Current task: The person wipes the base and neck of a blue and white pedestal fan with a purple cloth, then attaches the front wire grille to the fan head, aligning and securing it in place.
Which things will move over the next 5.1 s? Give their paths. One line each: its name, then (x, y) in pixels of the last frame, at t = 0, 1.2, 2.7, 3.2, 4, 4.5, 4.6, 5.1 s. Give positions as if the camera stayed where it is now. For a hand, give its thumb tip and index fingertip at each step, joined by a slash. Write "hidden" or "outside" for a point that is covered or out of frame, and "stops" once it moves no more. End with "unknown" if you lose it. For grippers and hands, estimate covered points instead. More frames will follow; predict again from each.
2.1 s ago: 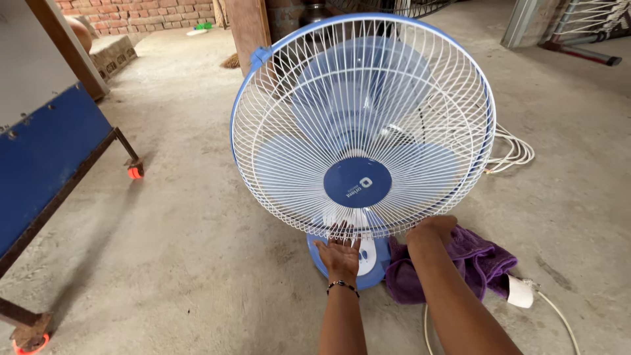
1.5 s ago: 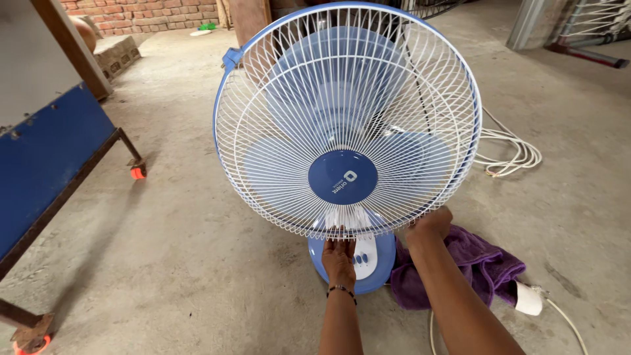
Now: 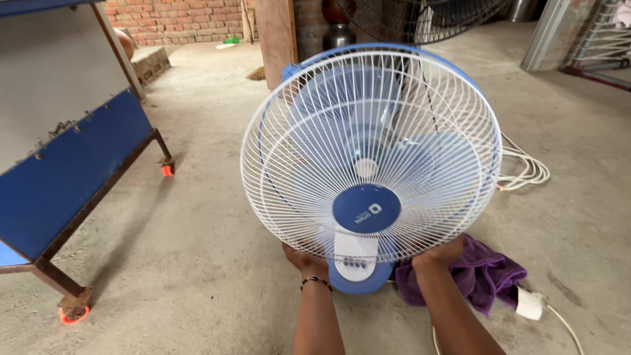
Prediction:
white wire front fan grille with blue badge: (369, 168) (381, 145) (378, 157) stops
left hand: (283, 238)/(294, 221) (260, 143)/(263, 146) (272, 89)/(275, 90) (273, 83)/(276, 85) (278, 93)/(280, 91) (287, 96)/(278, 85) (288, 95)/(278, 77) (290, 97)/(289, 84)
right hand: (458, 226)/(446, 207) (475, 211)/(454, 195) (468, 219)/(454, 217) (468, 219)/(454, 216) (483, 217)/(460, 220) (494, 189)/(482, 189) (506, 162)/(491, 175) (332, 70)/(367, 43)

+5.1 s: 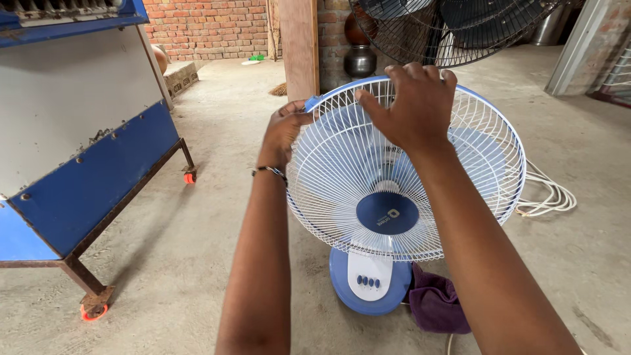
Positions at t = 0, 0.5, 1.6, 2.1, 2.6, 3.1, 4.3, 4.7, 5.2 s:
white wire front fan grille with blue badge: (399, 177) (400, 180) (401, 178) (403, 171) (414, 167) stops
blue and white pedestal fan: (387, 183) (388, 185) (398, 181) (399, 175) (410, 170) (404, 173) (401, 176) (395, 176) (403, 173)
left hand: (316, 116)/(316, 104) (322, 121)/(323, 106) (324, 90)/(327, 103) (327, 89)/(329, 101) (331, 100)/(332, 106) (308, 146)/(315, 135) (316, 180)/(317, 170) (313, 179)/(313, 174) (332, 180)/(323, 160)
right hand: (358, 94)/(392, 70) (374, 100)/(394, 71) (371, 104)/(384, 73) (380, 97)/(385, 70) (397, 74)/(409, 66) (403, 71)/(412, 72) (408, 73)/(414, 71) (395, 82)/(404, 72) (421, 76)/(432, 64)

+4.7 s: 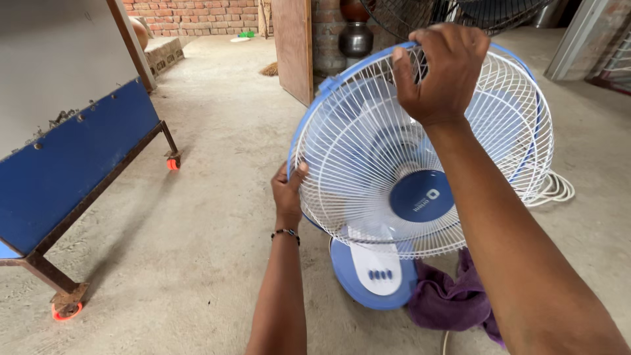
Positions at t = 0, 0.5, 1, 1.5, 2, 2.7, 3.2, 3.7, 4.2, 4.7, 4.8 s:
white wire front fan grille with blue badge: (418, 160) (422, 158) (426, 160) (418, 166) (409, 163) (423, 162) (418, 175) stops
left hand: (306, 165)/(306, 160) (327, 168)/(318, 144) (327, 167)/(321, 149) (322, 175)/(317, 154) (321, 163)/(291, 127) (311, 89)/(308, 78) (314, 89)/(317, 89) (327, 89)/(315, 81) (337, 84)/(311, 69) (334, 89)/(305, 79) (333, 90)/(304, 81)
right hand: (405, 53)/(415, 41) (436, 45)/(449, 31) (458, 81)/(480, 55) (543, 116)/(572, 114) (552, 142)/(530, 165) (571, 144)/(546, 142) (552, 151)/(533, 146) (554, 153)/(531, 147) (566, 153)/(539, 144) (563, 155)/(535, 147) (564, 156)/(537, 150)

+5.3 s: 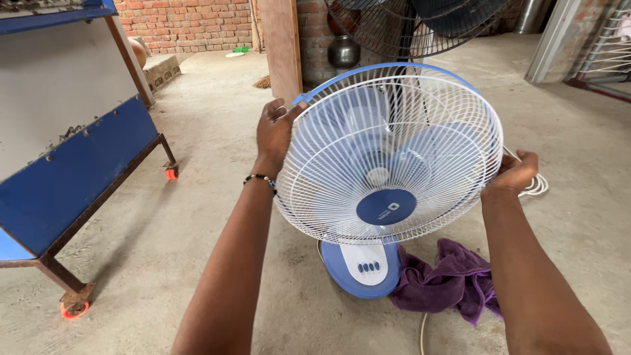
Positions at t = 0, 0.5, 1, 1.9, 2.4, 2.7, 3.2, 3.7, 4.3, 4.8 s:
left hand: (303, 106)/(282, 103) (307, 102)/(286, 104) (306, 98)/(280, 101) (310, 91)/(282, 96) (311, 91)/(278, 96) (311, 91)/(276, 96) (312, 91)/(276, 96) (314, 92)/(276, 97) (313, 91)/(275, 97) (309, 95)/(274, 100)
right hand: (523, 153)/(507, 157) (506, 147)/(495, 158) (512, 141)/(497, 167) (515, 144)/(496, 165) (518, 147)/(499, 169) (516, 146)/(497, 166) (516, 149)/(501, 170) (514, 149)/(498, 170) (517, 146)/(499, 168) (505, 145)/(494, 160)

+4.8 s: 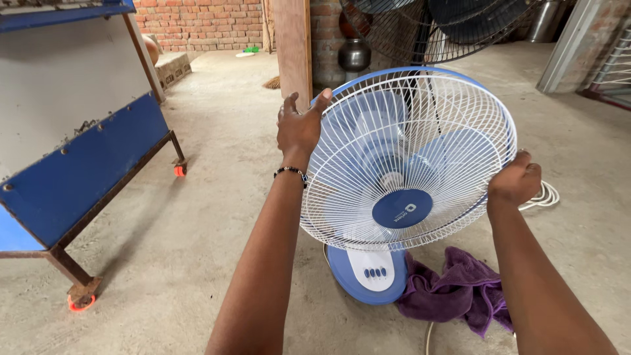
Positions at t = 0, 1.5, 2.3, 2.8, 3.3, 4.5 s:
white wire front fan grille with blue badge: (406, 170) (407, 231) (394, 237) (415, 184) (421, 177) (415, 179)
left hand: (331, 94)/(294, 97) (335, 97)/(331, 98) (321, 86)/(307, 99) (337, 79)/(327, 122) (325, 102)/(324, 128) (321, 108)/(323, 133)
right hand: (526, 154)/(513, 169) (404, 153)/(416, 153) (367, 157)/(397, 166) (411, 85)/(461, 101) (411, 81)/(451, 93) (400, 83)/(445, 100)

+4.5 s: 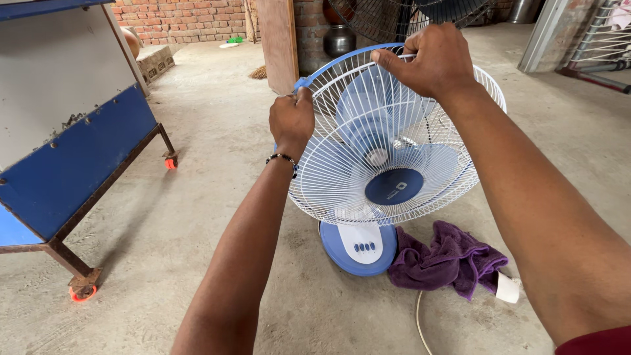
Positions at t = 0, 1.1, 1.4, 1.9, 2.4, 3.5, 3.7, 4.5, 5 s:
white wire front fan grille with blue badge: (394, 150) (392, 151) (388, 151) (391, 172) (380, 148) (380, 148) (380, 152) (383, 149) (383, 149)
left hand: (303, 88)/(306, 113) (297, 98)/(300, 123) (290, 107)/(296, 131) (308, 125)/(309, 144) (274, 96)/(277, 121) (277, 108)/(280, 131) (278, 112)/(281, 134) (281, 108)/(284, 130) (283, 103)/(287, 128)
right hand: (374, 59)/(417, 73) (364, 68)/(401, 78) (368, 68)/(395, 81) (402, 70)/(428, 99) (469, 50)/(475, 94) (467, 56)/(472, 101) (462, 63)/(469, 106) (468, 57)/(475, 104) (473, 59)/(477, 104)

